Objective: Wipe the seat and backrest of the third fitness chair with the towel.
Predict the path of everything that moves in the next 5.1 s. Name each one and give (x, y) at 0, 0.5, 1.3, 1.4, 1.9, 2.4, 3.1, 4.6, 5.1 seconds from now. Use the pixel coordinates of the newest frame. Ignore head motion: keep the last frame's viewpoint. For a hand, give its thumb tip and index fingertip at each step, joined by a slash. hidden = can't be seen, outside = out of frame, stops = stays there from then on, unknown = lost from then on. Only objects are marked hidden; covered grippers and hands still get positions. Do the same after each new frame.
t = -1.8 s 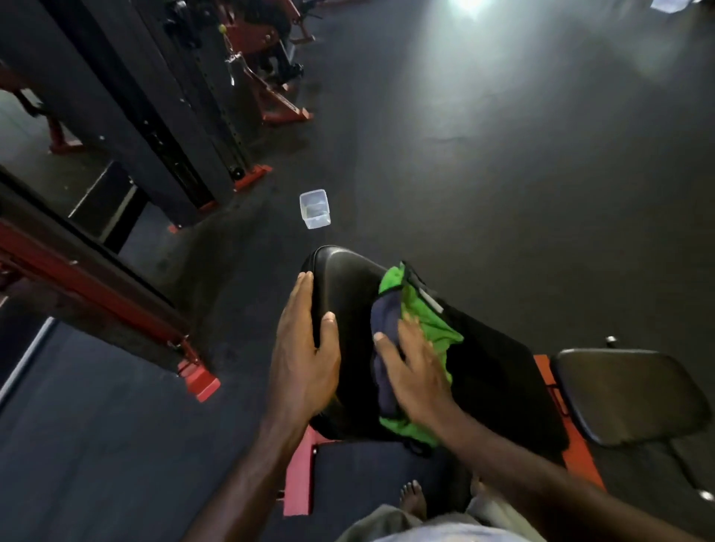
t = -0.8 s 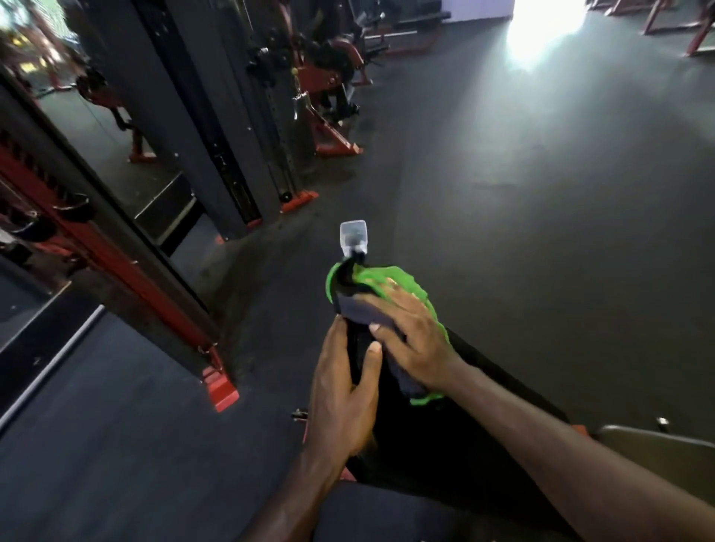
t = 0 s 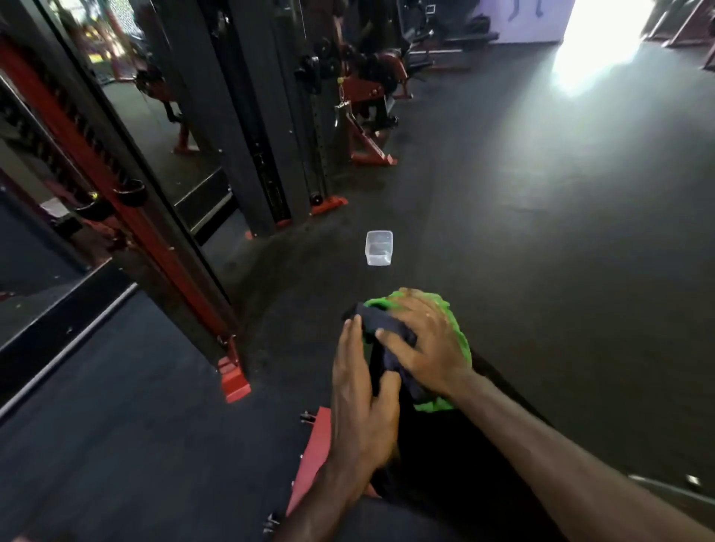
green and dark grey towel: (410, 335) (430, 336) (477, 401) (479, 392) (496, 413) (499, 412) (475, 387) (395, 327) (401, 334)
left hand: (388, 372)/(355, 318) (410, 377)/(380, 312) (456, 375)/(439, 335) (460, 373)/(445, 339) (454, 358)/(449, 338) (452, 342)/(455, 316) (456, 337)/(459, 320) (411, 418)/(378, 346) (413, 448)/(409, 403)
right hand: (377, 330)/(378, 312) (418, 338)/(424, 311) (457, 418)/(456, 381) (472, 413)/(471, 382) (483, 396)/(492, 384) (484, 393)/(496, 385) (451, 405)/(449, 360) (399, 332)/(381, 312) (381, 344)/(363, 328)

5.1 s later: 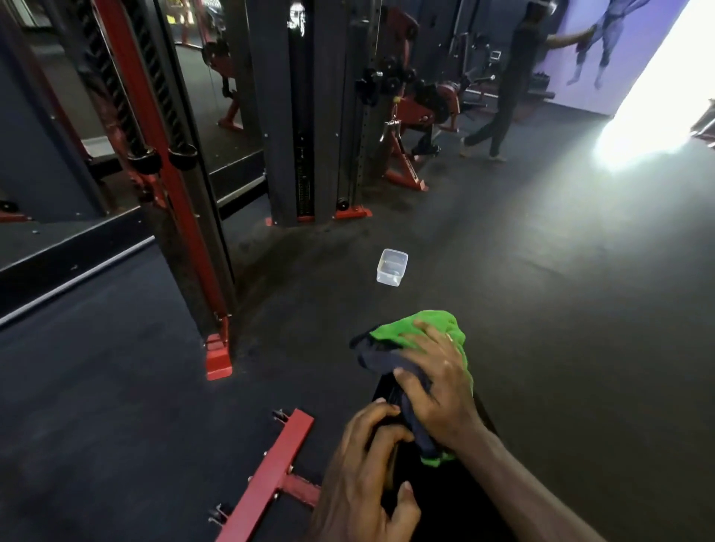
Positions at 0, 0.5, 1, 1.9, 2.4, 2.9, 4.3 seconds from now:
green and dark grey towel: (419, 363) (418, 368) (419, 371) (425, 375) (424, 374) (441, 401) (464, 465)
left hand: (411, 483)/(415, 436) (408, 485)/(409, 438) (406, 491)/(407, 445) (406, 489)/(408, 449) (408, 488)/(409, 449) (406, 489)/(409, 451) (410, 482)/(416, 421)
right hand: (396, 368)/(383, 347) (412, 385)/(400, 353) (407, 376)/(396, 351) (412, 381)/(406, 347) (413, 379)/(406, 345) (429, 428)/(433, 384) (450, 495)/(455, 457)

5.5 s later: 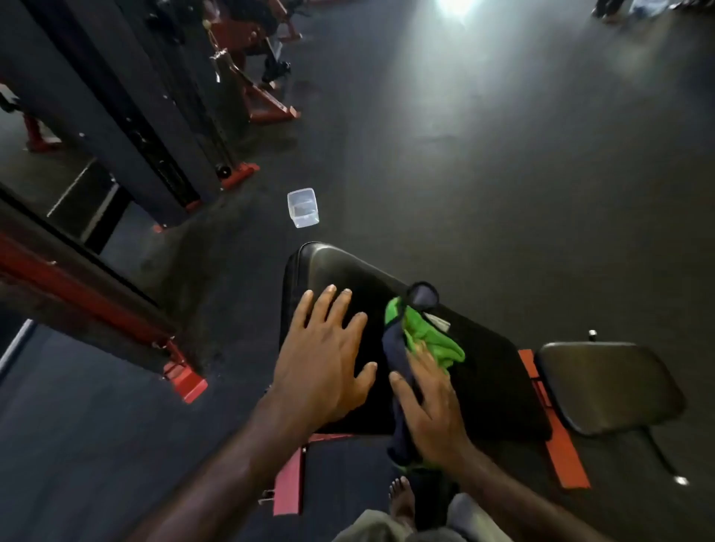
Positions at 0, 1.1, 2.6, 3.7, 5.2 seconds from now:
green and dark grey towel: (418, 360) (415, 310) (494, 382) (482, 398) (425, 359)
left hand: (374, 366)/(359, 318) (390, 338)/(367, 310) (443, 348)/(432, 305) (444, 357)/(431, 312) (367, 332)/(355, 296)
right hand: (398, 370)/(401, 337) (402, 330)/(399, 296) (479, 374)/(482, 366) (461, 390)/(467, 375) (404, 382)/(413, 348)

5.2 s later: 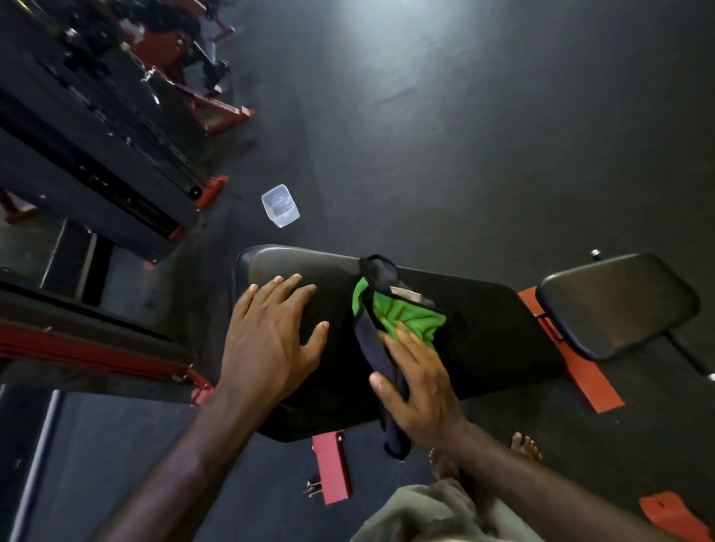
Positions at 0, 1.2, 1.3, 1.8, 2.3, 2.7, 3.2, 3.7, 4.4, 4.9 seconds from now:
green and dark grey towel: (394, 335) (337, 286) (357, 281) (356, 277) (425, 294) (467, 298) (495, 307) (426, 298) (296, 315) (285, 329)
left hand: (323, 326)/(307, 291) (311, 305)/(288, 266) (311, 304)/(286, 262) (323, 280)/(302, 254) (383, 276)/(362, 260) (448, 280)/(424, 272) (478, 296)/(453, 271) (406, 282)/(382, 265) (241, 332)/(238, 309) (239, 375)/(246, 349)
right hand: (375, 366)/(383, 327) (325, 309)/(321, 279) (337, 285)/(342, 269) (340, 291)/(331, 264) (407, 280)/(411, 265) (448, 291)/(454, 274) (492, 321)/(484, 298) (406, 295)/(393, 275) (290, 363)/(259, 326) (269, 362)/(251, 317)

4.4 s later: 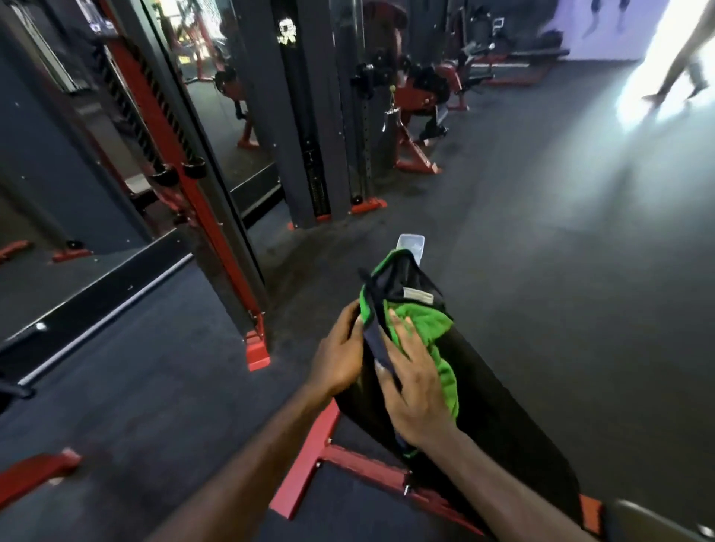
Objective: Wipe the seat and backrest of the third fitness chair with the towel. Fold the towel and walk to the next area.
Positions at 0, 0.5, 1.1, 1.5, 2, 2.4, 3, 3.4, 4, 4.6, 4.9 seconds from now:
green and dark grey towel: (408, 335) (398, 338) (433, 408) (426, 421) (504, 522) outside outside outside hidden hidden hidden
left hand: (361, 318)/(369, 303) (343, 343)/(357, 331) (357, 354)/(353, 318) (395, 402)/(399, 374) (484, 490)/(479, 456) outside outside outside unknown
right hand: (381, 363)/(379, 323) (373, 350)/(382, 314) (396, 422)/(426, 392) (403, 427)/(420, 393) (521, 487)/(507, 484) outside outside unknown

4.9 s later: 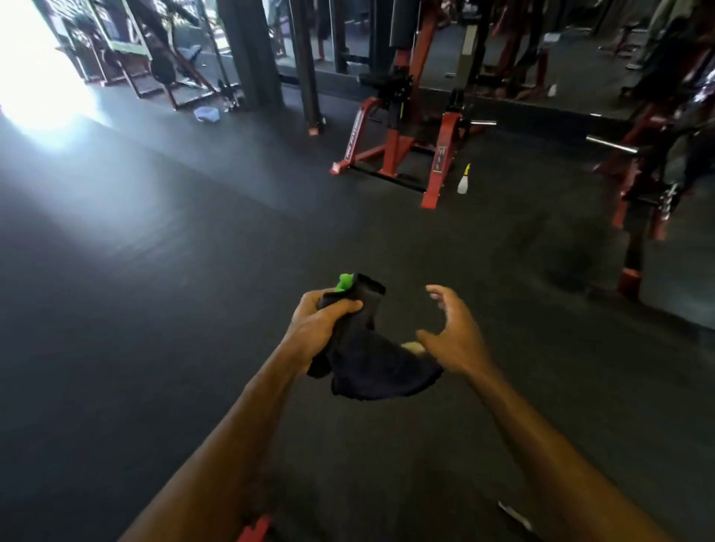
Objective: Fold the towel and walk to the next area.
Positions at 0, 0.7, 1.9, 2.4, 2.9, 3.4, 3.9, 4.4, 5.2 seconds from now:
green and dark grey towel: (366, 349) (258, 203) (91, 179) outside outside outside outside outside outside
left hand: (368, 300)/(355, 300) (231, 203)/(253, 210) (64, 180)/(30, 180) outside outside outside outside outside outside
right hand: (415, 335)/(427, 290) (248, 160)/(247, 158) (90, 159)/(93, 150) outside outside outside outside outside outside

